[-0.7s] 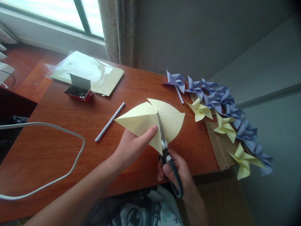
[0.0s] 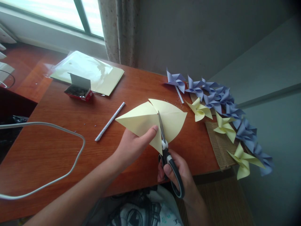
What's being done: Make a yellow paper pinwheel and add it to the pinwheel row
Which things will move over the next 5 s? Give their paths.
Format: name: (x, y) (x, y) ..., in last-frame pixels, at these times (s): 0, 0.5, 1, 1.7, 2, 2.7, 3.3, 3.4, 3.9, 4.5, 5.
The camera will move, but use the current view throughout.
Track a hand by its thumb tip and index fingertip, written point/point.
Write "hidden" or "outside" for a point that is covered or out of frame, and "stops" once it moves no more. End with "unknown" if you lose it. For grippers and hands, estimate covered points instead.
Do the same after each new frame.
yellow paper square: (154, 119) (154, 119) (150, 120) (143, 111) (145, 112) (147, 114) (147, 115) (148, 115) (153, 119) (163, 116) (154, 123)
black-handled scissors: (166, 153) (166, 152) (164, 155) (190, 135) (188, 129) (184, 125) (183, 124) (184, 124) (190, 128) stops
left hand: (159, 125)/(158, 123) (160, 126)/(158, 126) (154, 121)/(152, 119) (143, 114)/(139, 109) (146, 114)/(140, 107) (149, 117)/(144, 113) (149, 118)/(144, 113) (149, 118)/(145, 112) (157, 123)/(152, 117) (144, 110)/(141, 104) (150, 115)/(149, 107)
right hand: (163, 166)/(162, 164) (161, 164)/(161, 162) (162, 172)/(161, 165) (187, 147)/(187, 142) (187, 140)/(189, 136) (187, 134)/(190, 133) (187, 134)/(189, 130) (189, 133)/(190, 129) (179, 114)/(164, 116) (175, 112)/(173, 110) (163, 120)/(160, 115)

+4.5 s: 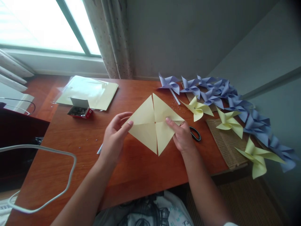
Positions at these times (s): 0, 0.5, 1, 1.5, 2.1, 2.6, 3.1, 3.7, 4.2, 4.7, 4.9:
yellow paper square: (155, 123) (148, 131) (147, 131) (151, 146) (149, 148) stops
left hand: (135, 121)/(133, 115) (142, 124)/(141, 116) (147, 114)/(145, 113) (153, 126)/(154, 128) (153, 128)/(154, 128) (155, 127)/(153, 127) (155, 126)/(153, 128) stops
right hand: (166, 118)/(165, 115) (155, 128)/(154, 122) (159, 125)/(155, 122) (153, 120)/(152, 119) (155, 124)/(152, 127) (154, 124)/(151, 125) (154, 124)/(153, 123) (153, 125)/(152, 125) (153, 125)/(152, 125) (154, 123)/(152, 124) (155, 122)/(153, 123)

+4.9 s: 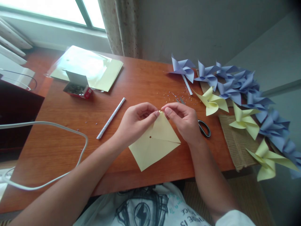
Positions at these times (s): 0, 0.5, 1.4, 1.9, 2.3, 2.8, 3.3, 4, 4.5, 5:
left hand: (163, 114)/(159, 118) (161, 114)/(161, 118) (162, 115)/(160, 116) (161, 116)/(160, 117) (159, 115)/(159, 117) (159, 115)/(159, 117) (156, 114)/(156, 116) (163, 116)/(160, 117) stops
right hand: (165, 110)/(162, 111) (162, 114)/(161, 114) (161, 113)/(161, 114) (161, 115)/(161, 115) (164, 114)/(161, 115) (162, 114)/(160, 114) (159, 116)/(157, 118) (163, 113)/(164, 113) (164, 110)/(164, 113) (161, 113)/(162, 114)

